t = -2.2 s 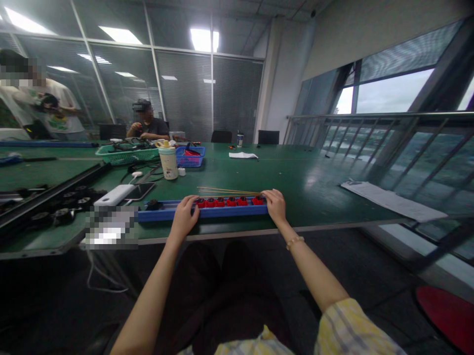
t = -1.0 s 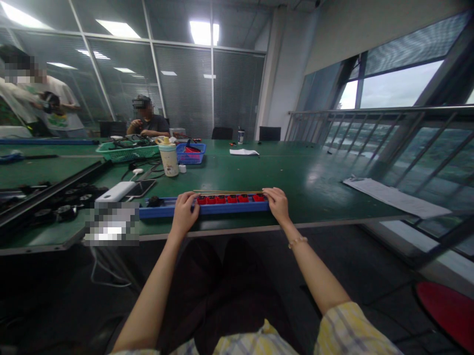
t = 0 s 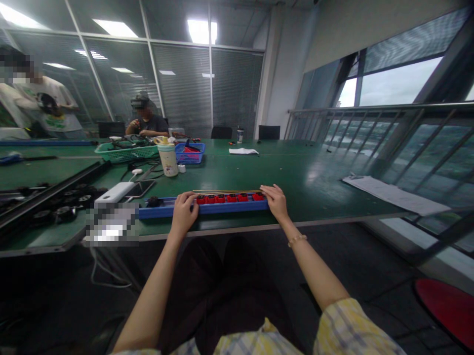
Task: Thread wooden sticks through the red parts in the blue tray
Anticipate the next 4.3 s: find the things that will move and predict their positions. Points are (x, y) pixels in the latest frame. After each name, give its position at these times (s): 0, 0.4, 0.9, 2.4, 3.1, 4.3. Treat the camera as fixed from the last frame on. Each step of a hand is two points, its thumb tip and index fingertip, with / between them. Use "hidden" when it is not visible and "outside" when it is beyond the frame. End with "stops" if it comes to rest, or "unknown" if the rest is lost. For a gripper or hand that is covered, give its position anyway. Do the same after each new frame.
left hand: (196, 202)/(200, 196) (196, 202)/(200, 194) (192, 200)/(192, 187) (193, 200)/(196, 195) (195, 202)/(201, 193) (195, 202)/(200, 194)
right hand: (265, 192)/(258, 189) (269, 191)/(264, 187) (267, 193)/(262, 193) (275, 189)/(274, 186) (275, 190)/(277, 187) (279, 188)/(281, 189)

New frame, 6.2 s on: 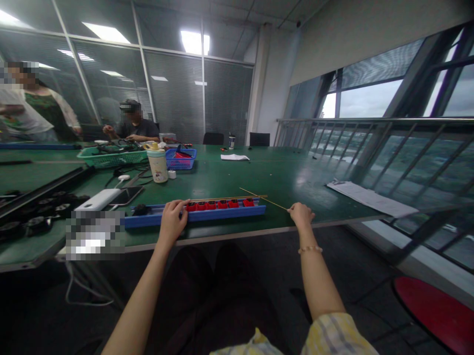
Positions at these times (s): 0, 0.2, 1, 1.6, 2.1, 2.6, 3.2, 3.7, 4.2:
thin wooden stick: (225, 198) (225, 199) (225, 198) (226, 199) (230, 198) (238, 198) (252, 184) (262, 173) (252, 189)
right hand: (284, 204)/(290, 211) (286, 203)/(287, 210) (268, 199)/(264, 197) (266, 200)/(263, 197) (270, 200)/(265, 196) (274, 199)/(271, 198) (277, 200)/(274, 199) (277, 201)/(275, 200) (277, 203)/(273, 204)

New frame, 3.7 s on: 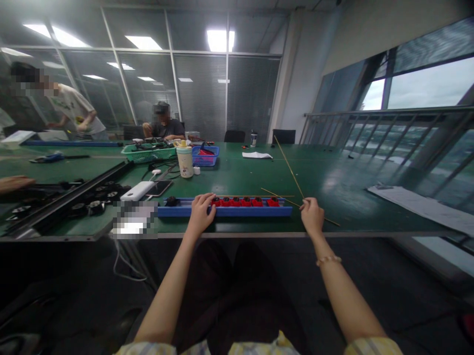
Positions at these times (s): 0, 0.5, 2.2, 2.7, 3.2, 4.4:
thin wooden stick: (290, 171) (278, 188) hidden hidden (297, 205) (297, 205)

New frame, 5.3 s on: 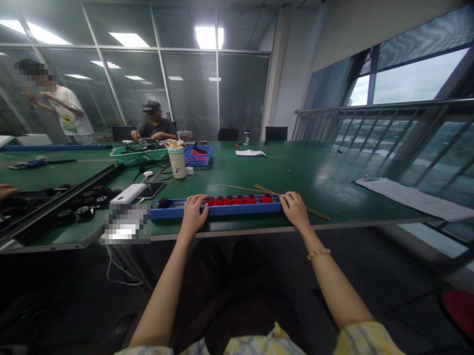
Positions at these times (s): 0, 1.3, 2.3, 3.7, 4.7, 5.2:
thin wooden stick: (254, 190) (272, 193) (280, 197) (284, 199) stops
right hand: (282, 199)/(279, 197) (288, 203)/(291, 206) (295, 206)/(300, 204) (312, 208)/(308, 209) (310, 212)/(310, 209) (309, 210)/(306, 210)

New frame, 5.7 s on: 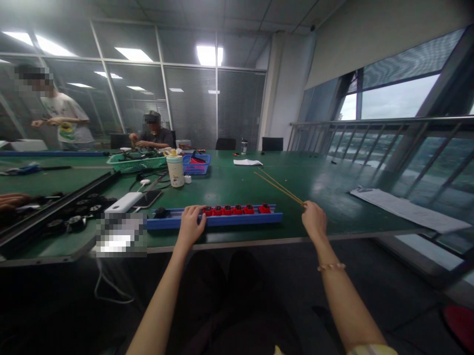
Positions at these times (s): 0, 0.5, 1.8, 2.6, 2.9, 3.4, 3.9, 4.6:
thin wooden stick: (284, 187) (242, 186) (241, 193) (241, 196) stops
thin wooden stick: (281, 189) (240, 192) (239, 199) stops
thin wooden stick: (281, 190) (238, 196) (239, 205) stops
right hand: (308, 208)/(302, 205) (273, 203)/(266, 200) (274, 206)/(268, 204) stops

